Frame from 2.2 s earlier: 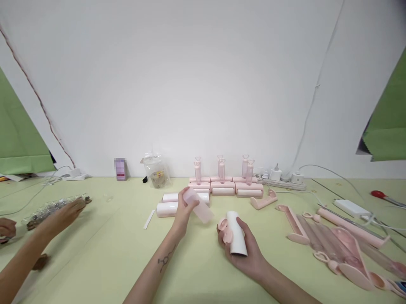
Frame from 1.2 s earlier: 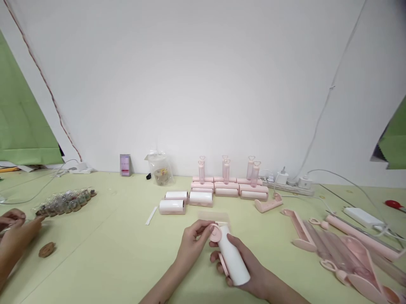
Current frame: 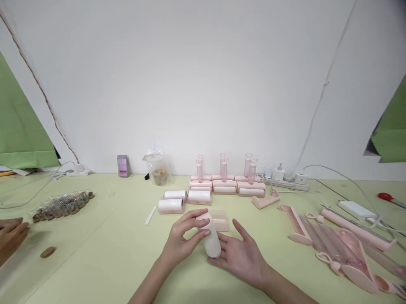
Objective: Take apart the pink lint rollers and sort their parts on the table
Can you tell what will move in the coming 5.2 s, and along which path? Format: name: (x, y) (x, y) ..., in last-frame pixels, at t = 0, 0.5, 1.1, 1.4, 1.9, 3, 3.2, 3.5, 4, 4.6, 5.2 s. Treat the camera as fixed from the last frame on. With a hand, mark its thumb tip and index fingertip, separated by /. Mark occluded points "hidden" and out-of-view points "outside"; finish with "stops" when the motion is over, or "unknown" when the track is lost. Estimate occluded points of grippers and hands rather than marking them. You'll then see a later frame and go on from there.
white lint roll: (211, 236) (215, 238) (220, 245) (221, 250) (212, 240) (224, 235) (217, 247) (210, 246) (198, 233) (216, 249) (219, 256)
pink roller frame: (266, 201) (266, 201) (266, 201) (266, 201) (266, 201) (266, 201) (266, 201) (266, 201) (249, 212) (216, 269) (221, 275)
left hand: (205, 229)/(209, 223) (212, 239)/(218, 231) (220, 257)/(232, 246) (220, 258)/(233, 246) (207, 240)/(216, 233) (217, 254)/(198, 223) (208, 223)/(205, 217) (210, 223)/(214, 219) (192, 214)/(196, 212) (211, 226)/(214, 221) (232, 254)/(220, 226)
right hand: (232, 219)/(208, 228) (231, 221)/(210, 226) (225, 229)/(215, 233) (230, 237)/(209, 242) (226, 225)/(206, 230) (225, 254)/(225, 206) (220, 289)/(221, 210) (247, 202)/(244, 202) (255, 192)/(254, 200) (229, 221)/(229, 238) (231, 219)/(229, 235)

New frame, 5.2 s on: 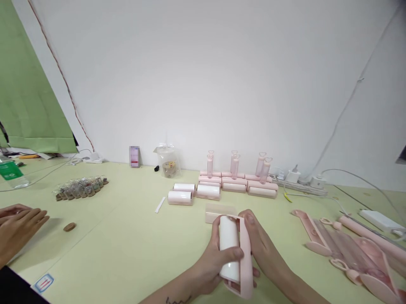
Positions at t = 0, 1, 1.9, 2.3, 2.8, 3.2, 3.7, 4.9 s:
translucent pink roller cover: (218, 214) (218, 214) (218, 214) (218, 214) (238, 245) (238, 254) (248, 260) (244, 261)
white lint roll: (229, 247) (213, 257) (213, 234) (225, 218) (236, 235) (232, 248) (247, 255) (246, 255)
pink roller frame: (246, 256) (229, 268) (224, 242) (237, 215) (234, 223) (231, 236) (248, 244) (245, 245)
left hand: (244, 246)/(231, 220) (214, 286)/(234, 258) (226, 243)/(225, 224) (210, 212)/(206, 196) (223, 252)/(222, 223) (222, 258)/(222, 230) (229, 263)/(230, 235) (229, 264)/(229, 237)
right hand: (243, 213)/(240, 229) (239, 259)/(234, 265) (231, 224)/(230, 236) (232, 220)/(230, 210) (241, 227)/(232, 219) (239, 245)/(237, 244) (315, 222)/(311, 223) (307, 224)/(316, 227)

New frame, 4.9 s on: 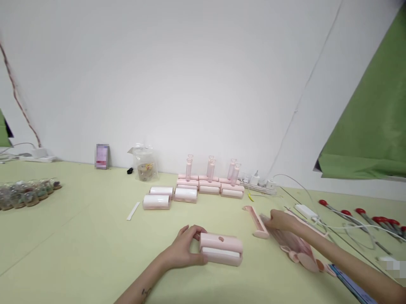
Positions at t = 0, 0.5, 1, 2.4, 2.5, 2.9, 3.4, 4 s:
translucent pink roller cover: (221, 258) (221, 259) (220, 259) (235, 274) (234, 278) (221, 266) (224, 269) (224, 260)
white lint roll: (221, 253) (221, 255) (221, 254) (236, 271) (236, 276) (220, 262) (224, 264) (224, 260)
pink roller frame: (221, 242) (220, 245) (221, 246) (229, 268) (228, 270) (217, 249) (225, 254) (230, 251)
translucent pink handle tube: (269, 222) (231, 234) (226, 236) (232, 250) (233, 250) (218, 233) (221, 236) (223, 233)
pink cap with hanging loop: (281, 216) (281, 216) (281, 216) (281, 216) (281, 216) (281, 216) (265, 216) (228, 215)
left hand: (206, 265)/(206, 238) (206, 267)/(205, 238) (206, 266)/(206, 237) outside/(221, 270) outside/(221, 268) (199, 271)/(204, 248) (243, 227)/(235, 223) (242, 219)/(229, 235)
right hand: (265, 219)/(271, 221) (235, 234)/(233, 239) (230, 236)/(233, 236) (239, 249)/(241, 258) (235, 250)/(237, 251) (270, 200)/(265, 198) (270, 207)/(269, 205) (228, 211)/(220, 206)

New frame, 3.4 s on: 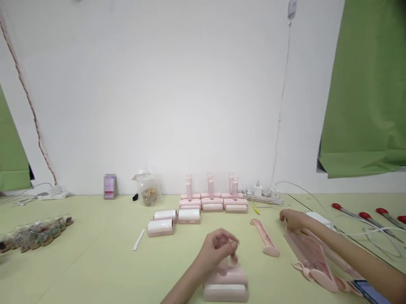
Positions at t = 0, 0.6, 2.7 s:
translucent pink roller cover: (225, 295) (226, 285) (228, 289)
pink cap with hanging loop: (265, 231) (220, 234) (220, 237)
left hand: (239, 246)/(234, 242) (239, 237)/(229, 256) (243, 255)/(228, 255)
right hand: (277, 220)/(276, 217) (222, 230)/(216, 226) (217, 224)/(212, 243)

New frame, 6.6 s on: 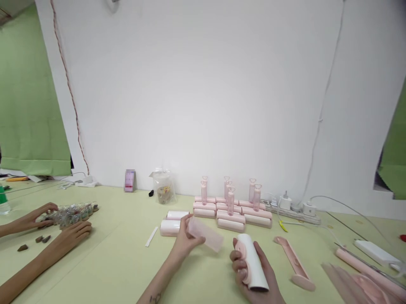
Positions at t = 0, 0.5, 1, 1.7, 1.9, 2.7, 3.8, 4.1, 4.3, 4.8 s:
translucent pink roller cover: (206, 235) (208, 250) stops
white lint roll: (252, 263) (235, 277) (231, 295) (228, 289) (199, 247) (227, 275) (204, 257) (209, 266) (211, 267) (217, 275)
round pink end cap: (240, 250) (220, 262) (208, 248) (217, 259) hidden hidden hidden hidden hidden hidden
round pink end cap: (246, 272) (227, 290) outside outside (237, 258) (233, 279) (205, 279) (214, 290) (216, 295) hidden
pink roller frame: (295, 263) (295, 263) (295, 263) (295, 263) (295, 263) (295, 263) (282, 246) (249, 270) (232, 284) (234, 281)
left hand: (206, 239)/(195, 218) (215, 272)/(216, 249) (210, 256)/(214, 246) (217, 266)/(221, 252) (188, 233)/(192, 224) (218, 255)/(227, 255) (202, 234)/(205, 237) (205, 239)/(206, 242) (205, 243)/(209, 246) (213, 247)/(211, 237)
right hand: (251, 243)/(234, 242) (231, 252)/(216, 256) (223, 262)/(209, 270) (224, 258)/(217, 290) (237, 248)/(225, 238) (231, 270)/(221, 257) (278, 242)/(279, 245) (247, 253)/(233, 242) (231, 265)/(220, 250) (231, 263)/(222, 248)

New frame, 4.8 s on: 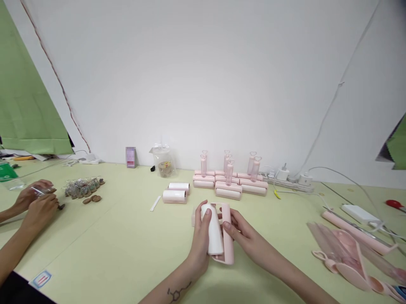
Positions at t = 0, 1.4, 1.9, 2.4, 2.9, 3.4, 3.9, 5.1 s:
translucent pink roller cover: (195, 216) (195, 216) (195, 216) (215, 223) (233, 248) (238, 251) stops
white lint roll: (213, 230) (232, 268) (226, 250) (261, 249) (224, 237) (239, 249) stops
pink roller frame: (227, 234) (253, 274) (243, 251) (276, 246) (224, 227) (239, 240) (239, 242) (240, 243)
translucent pink handle tube: hidden (315, 236) (315, 236) (315, 236) (315, 236) (309, 230) (304, 226) (239, 224)
left hand: (210, 209)/(208, 202) outside/(250, 255) (242, 274)/(243, 247) (208, 236)/(205, 210) (229, 257)/(224, 229) (227, 257)/(228, 228) (229, 259)/(226, 223) (232, 263)/(225, 236)
right hand: (225, 221)/(218, 210) (265, 296)/(254, 269) (245, 256)/(230, 250) (271, 231)/(257, 226) (227, 233)/(219, 224) (288, 213)/(288, 217) (293, 216)/(298, 214) (242, 221)/(252, 221)

